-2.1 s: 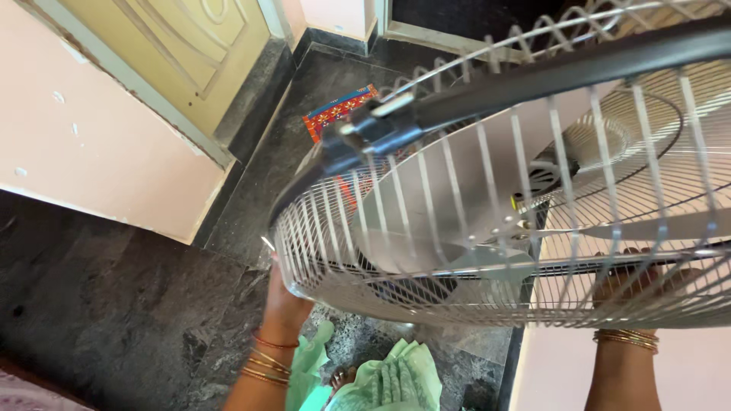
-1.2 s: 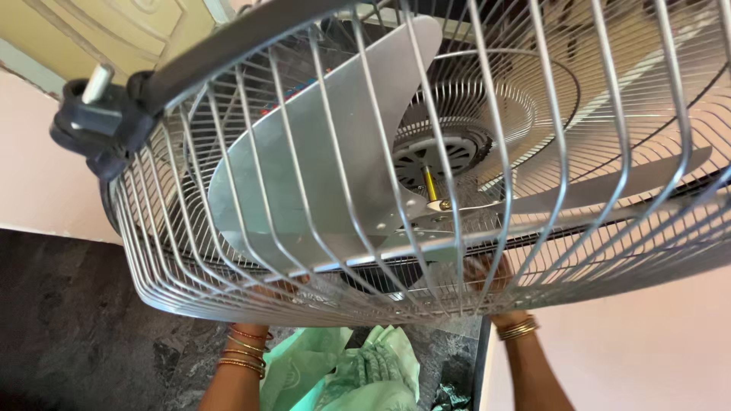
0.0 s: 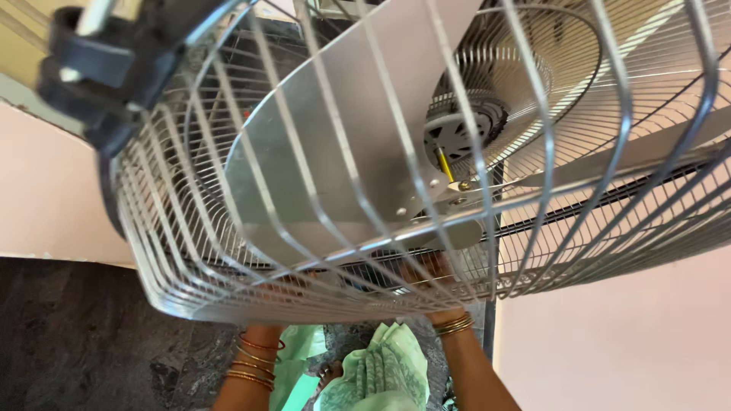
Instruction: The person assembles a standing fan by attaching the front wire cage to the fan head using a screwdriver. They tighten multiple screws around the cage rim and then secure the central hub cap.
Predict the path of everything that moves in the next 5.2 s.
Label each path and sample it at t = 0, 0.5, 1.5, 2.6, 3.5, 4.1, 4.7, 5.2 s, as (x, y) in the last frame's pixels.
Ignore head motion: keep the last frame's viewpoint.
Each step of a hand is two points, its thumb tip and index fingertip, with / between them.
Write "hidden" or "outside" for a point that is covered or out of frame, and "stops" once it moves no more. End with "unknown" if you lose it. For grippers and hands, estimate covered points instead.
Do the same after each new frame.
black pedestal fan with wire cage: (445, 171) (442, 169) (417, 202) (427, 203) (446, 196) (463, 203) (466, 243) (468, 228)
yellow-handled screwdriver: hidden hidden (99, 341) (602, 114) (691, 122) (621, 267) (397, 316) (335, 279)
left hand: (278, 258)/(301, 257) (279, 262)/(304, 263) (12, 323)/(131, 278) (287, 167)/(336, 98) (400, 88)/(479, 76) (445, 157)/(529, 140) (479, 257)/(509, 280) (434, 228)/(461, 247)
right hand: (447, 259)/(425, 257) (412, 280)/(394, 281) (513, 311)/(551, 308) (582, 158)/(611, 113) (667, 146)/(695, 121) (593, 283)/(623, 281) (374, 318)/(401, 338) (321, 264)/(347, 296)

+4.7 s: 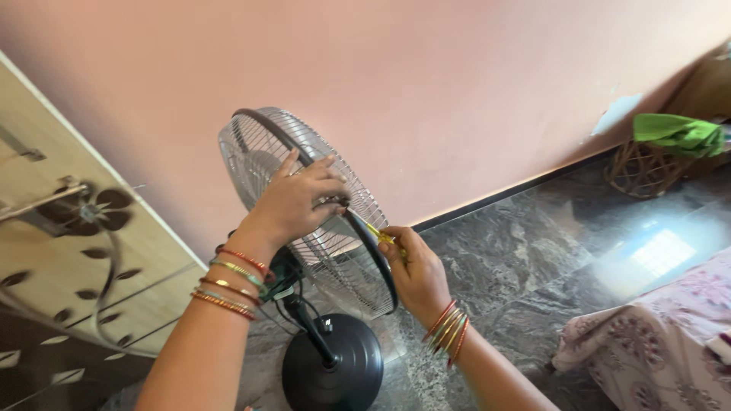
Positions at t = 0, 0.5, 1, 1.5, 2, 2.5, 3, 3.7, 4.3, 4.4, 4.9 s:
black pedestal fan with wire cage: (306, 251) (297, 251) (289, 251) stops
yellow-handled screwdriver: (379, 235) (378, 258) (361, 267) (361, 269) (362, 259) (363, 263) (360, 263) (356, 269) (363, 261) (366, 276) (360, 273)
left hand: (340, 211)/(346, 197) (336, 229)/(341, 215) (333, 237)/(341, 225) (332, 237)/(341, 228) (330, 232)/(341, 226) (312, 218)/(325, 208) (321, 214)/(327, 213) (319, 218)/(324, 219) stops
right hand: (385, 243)/(387, 232) (375, 265)/(382, 252) (358, 277)/(368, 263) (359, 278)/(370, 266) (367, 268)/(372, 262) (361, 271)/(372, 261) (360, 273)/(369, 263) (355, 280)/(367, 272) (364, 273)/(370, 264) (353, 280)/(374, 271) (357, 280)/(369, 280)

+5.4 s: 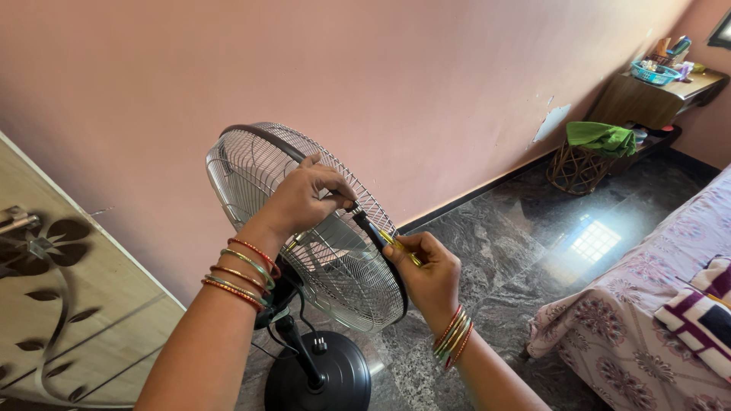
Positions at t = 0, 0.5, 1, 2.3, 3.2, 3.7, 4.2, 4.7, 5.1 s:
black pedestal fan with wire cage: (297, 253) (297, 254) (294, 253) (293, 255) (300, 254) (296, 253) (293, 257) (291, 258) (284, 263)
yellow-handled screwdriver: (394, 243) (391, 249) (383, 241) (377, 238) (373, 237) (364, 239) (375, 254) (390, 249) (404, 258)
left hand: (344, 203)/(350, 202) (343, 203)/(349, 201) (342, 202)/(348, 201) (338, 204)/(343, 203) (333, 208)/(338, 203) (324, 206)/(330, 205) (324, 211)/(329, 209) (340, 216)/(336, 194) (350, 220)/(347, 197)
right hand: (388, 246)/(396, 242) (382, 249)/(392, 242) (383, 249)/(392, 247) (383, 245)/(385, 244) (375, 246)/(379, 240) (371, 243)/(367, 246) (378, 236)/(370, 245) (377, 257)/(388, 243) (386, 259)/(400, 254)

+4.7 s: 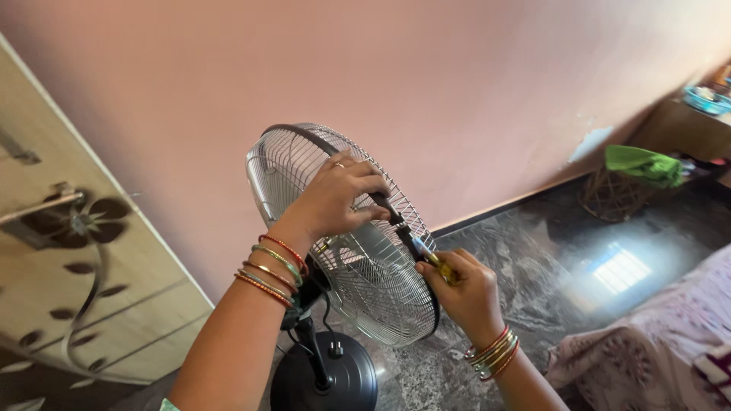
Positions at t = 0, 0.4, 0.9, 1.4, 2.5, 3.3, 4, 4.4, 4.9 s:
black pedestal fan with wire cage: (331, 257) (321, 262) (316, 262) (320, 271) (311, 269) (308, 273) (326, 267) (319, 266) (337, 270)
yellow-handled screwdriver: (434, 260) (448, 272) (458, 297) (472, 303) (341, 362) (295, 361) (322, 380) (309, 378) (299, 351)
left hand: (387, 220)/(385, 196) (400, 226)/(397, 202) (377, 197)/(368, 174) (331, 233)/(330, 182) (298, 344)/(304, 327) (279, 353)/(292, 324) (299, 347)/(266, 293) (288, 343)/(245, 281) (266, 307)/(271, 290)
right hand: (420, 267)/(431, 253) (429, 271)/(444, 267) (439, 287)/(451, 277) (454, 297)/(468, 284) (336, 369)/(342, 351) (297, 376)/(298, 358) (318, 380)/(323, 365) (305, 382)/(312, 370) (298, 362)/(305, 358)

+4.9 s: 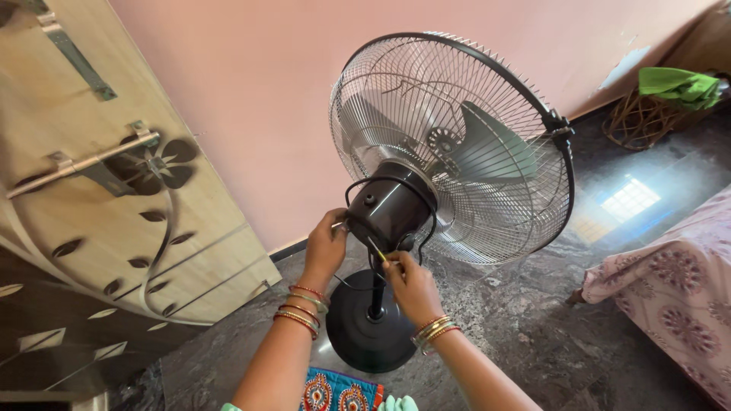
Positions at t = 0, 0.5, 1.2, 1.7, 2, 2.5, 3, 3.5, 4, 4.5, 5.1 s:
black pedestal fan with wire cage: (411, 183) (407, 192) (417, 186) (411, 187) (401, 195) (404, 190) (390, 180) (381, 180) (378, 178) (374, 174) (367, 178)
yellow-handled screwdriver: (384, 259) (410, 278) (463, 239) (458, 242) (457, 246) (451, 247) (428, 259) (431, 267) (430, 274) (428, 278) (418, 284)
left hand: (344, 226)/(344, 211) (371, 216)/(359, 206) (433, 201)/(422, 194) (401, 196)/(397, 184) (286, 155)/(292, 169) (381, 243)/(366, 200) (382, 258)/(392, 249) (367, 255)/(381, 218) (368, 246)/(372, 212) (358, 242)/(354, 198) (344, 246)/(324, 201)
right hand: (387, 267)/(389, 266) (417, 282)/(413, 279) (461, 244)/(463, 234) (461, 247)/(460, 237) (461, 250)/(458, 240) (454, 253)/(453, 244) (434, 265)/(432, 257) (436, 271)/(434, 265) (423, 277)/(429, 280) (424, 282)/(429, 287) (411, 289)/(421, 291)

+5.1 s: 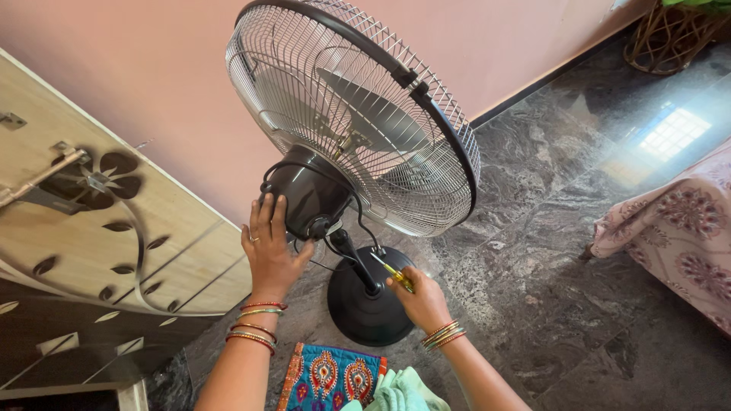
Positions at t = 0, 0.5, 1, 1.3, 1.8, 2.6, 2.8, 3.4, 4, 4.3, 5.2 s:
black pedestal fan with wire cage: (329, 169) (320, 171) (315, 171) (312, 171) (303, 174) (292, 176) (293, 176) (303, 180) (328, 183) (352, 172) (375, 165)
yellow-handled screwdriver: (396, 275) (394, 275) (396, 276) (399, 276) (400, 274) (408, 277) (408, 278) (390, 297) (381, 275) (372, 259) (349, 221)
left hand: (311, 242)/(281, 198) (288, 231)/(268, 201) (307, 241)/(264, 198) (309, 237)/(261, 200) (296, 239)/(286, 214) (279, 242)/(275, 226) (282, 243)/(276, 228) (283, 226)/(244, 203) (289, 243)/(275, 219) (302, 242)/(290, 212) (332, 235)/(342, 235)
right hand: (388, 282)/(402, 282) (388, 283)/(401, 283) (389, 283)/(401, 283) (391, 283)/(403, 283) (393, 282)/(406, 283) (399, 283)/(410, 285) (399, 285)/(411, 287) (384, 302)/(394, 303) (368, 268)/(372, 273) (363, 250)/(366, 268) (335, 211)/(346, 219)

